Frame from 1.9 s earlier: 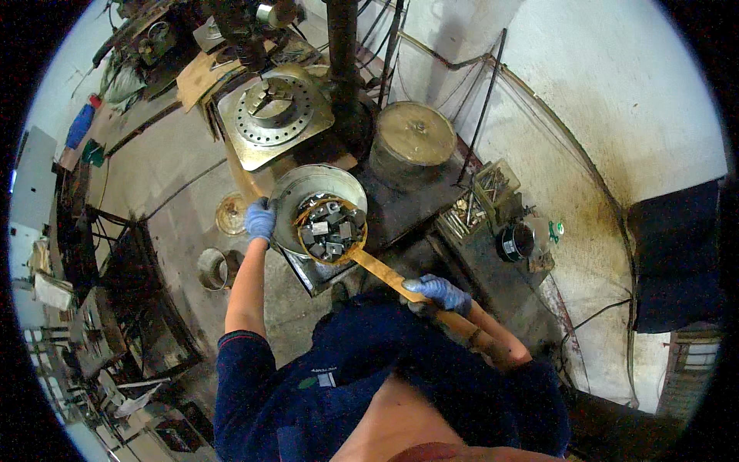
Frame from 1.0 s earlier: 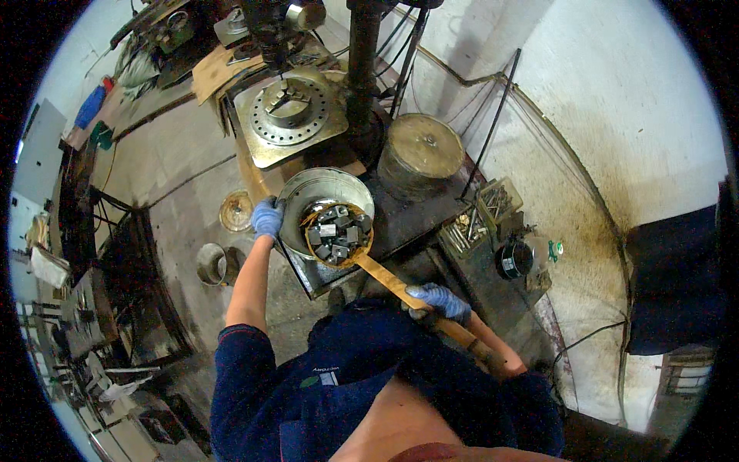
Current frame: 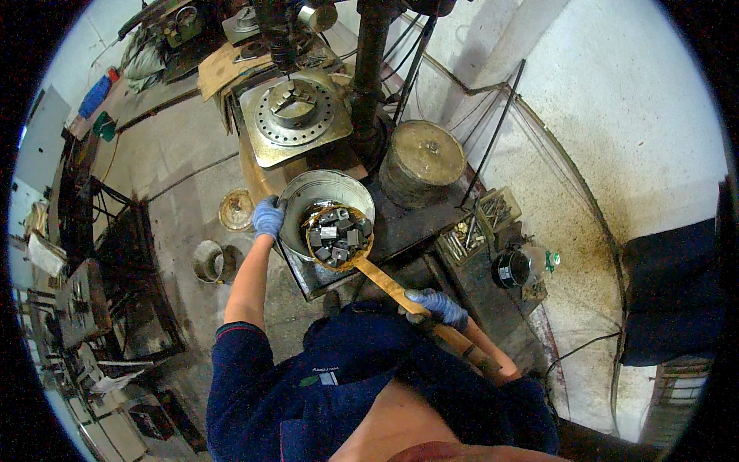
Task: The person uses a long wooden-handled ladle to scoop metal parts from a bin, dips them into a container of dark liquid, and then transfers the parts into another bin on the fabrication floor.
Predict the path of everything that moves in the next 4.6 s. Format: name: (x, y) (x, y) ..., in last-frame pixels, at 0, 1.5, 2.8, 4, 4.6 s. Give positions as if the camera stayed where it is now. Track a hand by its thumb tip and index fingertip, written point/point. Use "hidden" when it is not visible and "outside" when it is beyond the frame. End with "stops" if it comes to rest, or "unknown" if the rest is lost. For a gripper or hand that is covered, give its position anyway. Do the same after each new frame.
wicker ladle with long wooden handle: (366, 266) (364, 268) (333, 286) (318, 263) (333, 285)
batch of square metal parts: (338, 236) (337, 237) (294, 248) (286, 223) (287, 248)
left hand: (284, 201)/(276, 201) (283, 202)/(277, 202) (350, 278)/(354, 267) (345, 268)/(349, 248) (355, 275)/(359, 259)
right hand: (409, 293)/(400, 301) (407, 297)/(398, 301) (354, 301)/(348, 313) (331, 298)/(325, 317) (368, 319)/(361, 334)

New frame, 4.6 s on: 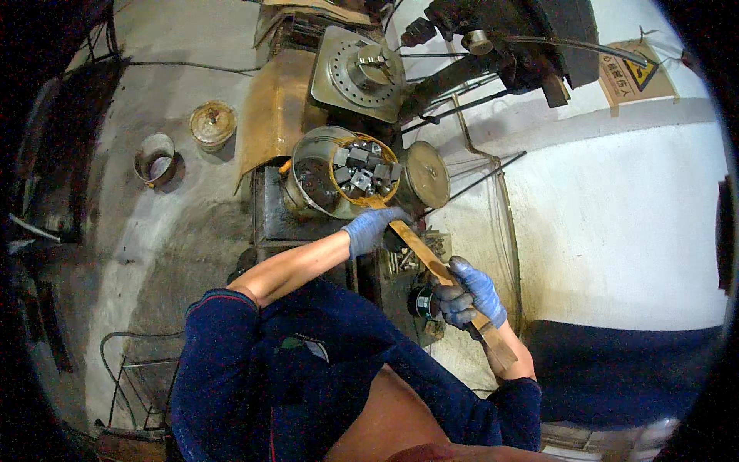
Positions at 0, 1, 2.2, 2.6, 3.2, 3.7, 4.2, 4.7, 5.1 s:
wicker ladle with long wooden handle: (396, 224) (421, 248) (430, 240) (420, 224) (438, 226) (201, 319) (67, 375) hidden hidden
batch of square metal parts: (365, 169) (376, 176) (385, 164) (380, 157) (382, 121) (177, 161) (74, 300) (48, 336) hidden
left hand: (402, 227)/(410, 215) (429, 238)/(433, 239) (426, 208)/(433, 215) (426, 206)/(432, 214) (424, 229)/(448, 207) (230, 297)/(234, 272) (65, 344)/(68, 335) unknown
right hand: (457, 259)/(438, 273) (472, 274)/(454, 287) (485, 269)/(465, 292) (478, 258)/(460, 279) (515, 275)/(487, 298) (311, 403)/(297, 406) unknown

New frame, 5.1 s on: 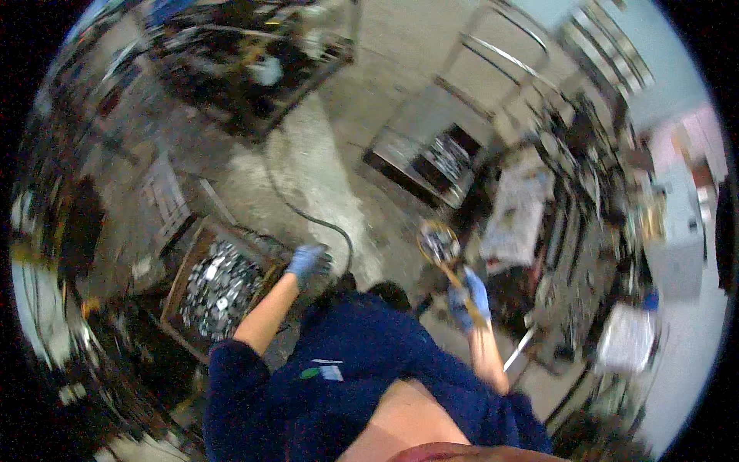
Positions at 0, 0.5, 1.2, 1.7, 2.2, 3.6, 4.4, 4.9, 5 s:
wicker ladle with long wooden handle: (448, 273) (476, 154) (474, 127) (466, 117) (356, 140) (180, 313) (129, 393) (145, 440) (147, 444)
batch of square metal parts: (438, 243) (460, 163) (449, 154) (449, 154) (449, 154) hidden hidden hidden hidden
left hand: (326, 248)/(330, 251) (329, 202)/(331, 206) (378, 168)/(375, 172) (375, 173)/(373, 176) (328, 322)/(328, 319) outside outside (127, 454)/(121, 448) (121, 445)/(116, 439)
right hand: (469, 273)/(456, 279) (479, 149)/(475, 154) (467, 139)/(473, 148) (469, 126)/(466, 132) (380, 160)/(385, 172) (189, 320)/(202, 327) (143, 401)/(149, 405) (158, 453)/(164, 452) (161, 458)/(167, 459)

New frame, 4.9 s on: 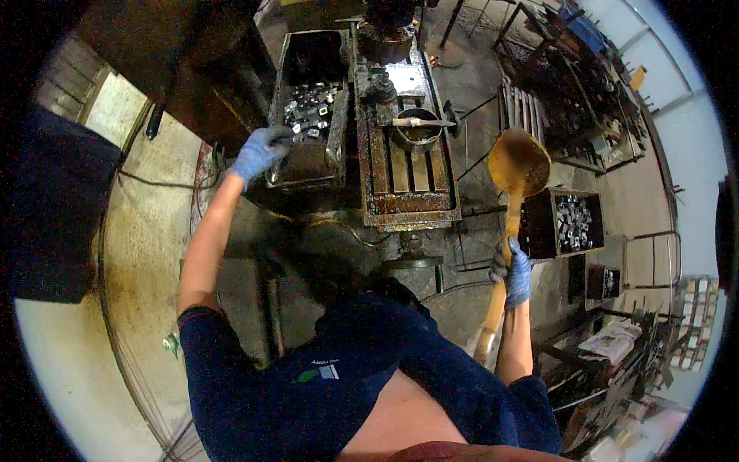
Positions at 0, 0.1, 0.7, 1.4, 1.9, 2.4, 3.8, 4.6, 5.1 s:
wicker ladle with long wooden handle: (514, 210) (501, 213) (424, 183) (407, 172) (409, 172) (417, 173) (399, 182) (410, 171) (411, 169)
handful of square metal parts: hidden hidden hidden hidden (335, 75) (334, 83) (419, 144) stops
left hand: (287, 148)/(291, 132) (297, 129)/(302, 115) (317, 122)/(329, 116) (331, 81)/(334, 64) (338, 85)/(343, 71) (342, 87)/(345, 78) (406, 153)/(433, 145) (314, 97)/(326, 82) (314, 101)/(329, 87)
right hand: (517, 240)/(504, 246) (509, 247)/(493, 255) (436, 224)/(413, 233) (406, 204)/(387, 209) (401, 197)/(381, 205) (409, 198)/(393, 205) (420, 209)/(396, 217) (427, 203)/(403, 210) (428, 202)/(400, 205)

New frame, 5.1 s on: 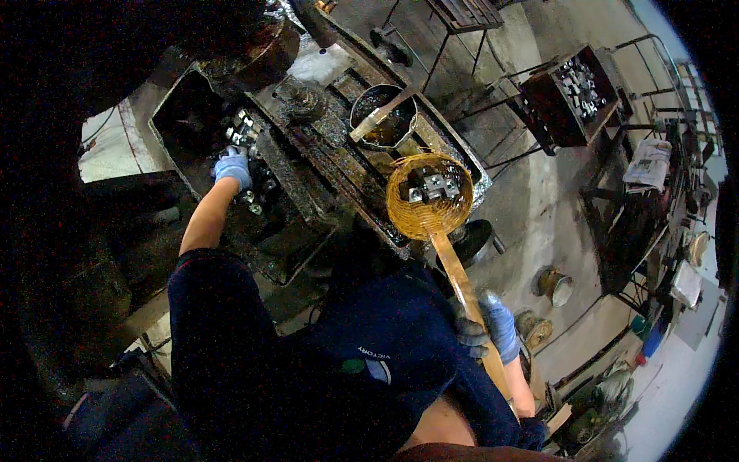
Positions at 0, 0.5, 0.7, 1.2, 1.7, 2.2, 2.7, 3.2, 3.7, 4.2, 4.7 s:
wicker ladle with long wooden handle: (443, 246) (455, 249) (447, 242) (448, 244) (463, 252) (473, 255) (457, 300) (451, 287) (445, 267) stops
handful of square metal parts: (432, 187) (446, 187) (437, 182) (441, 180) (461, 187) (466, 195) (448, 212) (430, 230) (426, 206) stops
handful of square metal parts: hidden hidden (242, 161) (237, 159) (236, 166) (216, 140) (455, 231) (411, 247) (407, 223) stops
left hand: (246, 180)/(245, 148) (251, 180)/(254, 141) (248, 175)/(252, 146) (248, 177)/(251, 142) (246, 184)/(243, 150) (236, 140)/(222, 118) (453, 245)/(469, 232) (246, 180)/(233, 161) (279, 181)/(267, 158) (273, 176)/(265, 155) (272, 174)/(257, 156)
right hand: (490, 291)/(463, 313) (498, 292)/(471, 310) (490, 287)/(465, 308) (488, 290)/(463, 307) (498, 296)/(475, 320) (503, 287)/(479, 311) (497, 312)/(466, 333) (494, 307)/(467, 330) (488, 295)/(463, 320) stops

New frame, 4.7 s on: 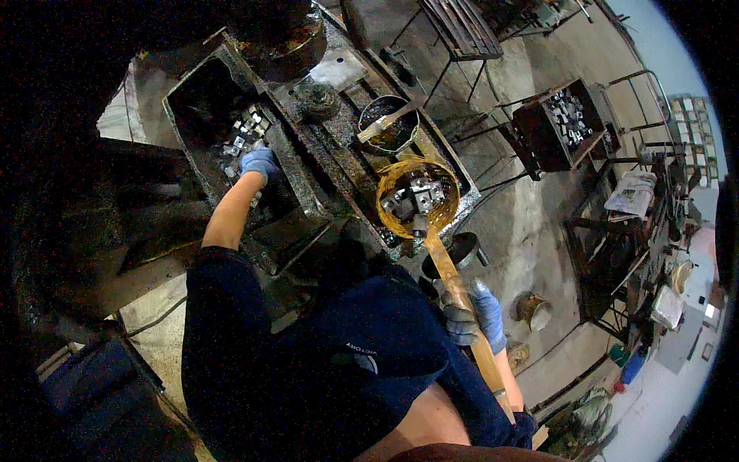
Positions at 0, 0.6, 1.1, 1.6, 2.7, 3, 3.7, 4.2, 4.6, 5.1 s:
wicker ladle with long wooden handle: (436, 248) (439, 243) (440, 241) (440, 247) (450, 257) (442, 268) (443, 258) (448, 252) (450, 257) (443, 268)
handful of square metal parts: (404, 207) (409, 202) (410, 198) (412, 202) (417, 215) hidden hidden hidden hidden hidden
handful of square metal parts: hidden (266, 154) (263, 155) (269, 155) (264, 164) (424, 210) (428, 206) (435, 198) (437, 202) (428, 216)
handful of square metal parts: hidden hidden hidden hidden hidden hidden (268, 190) (268, 180) (267, 164) (317, 178)
left hand: (274, 166)/(261, 148) (275, 158)/(268, 153) (273, 150)/(264, 150) (287, 153)/(269, 145) (290, 169)/(279, 152) (426, 229)/(431, 196) (268, 198)/(269, 186) (275, 186)/(275, 178) (293, 176)/(278, 157) (337, 185)/(326, 162)

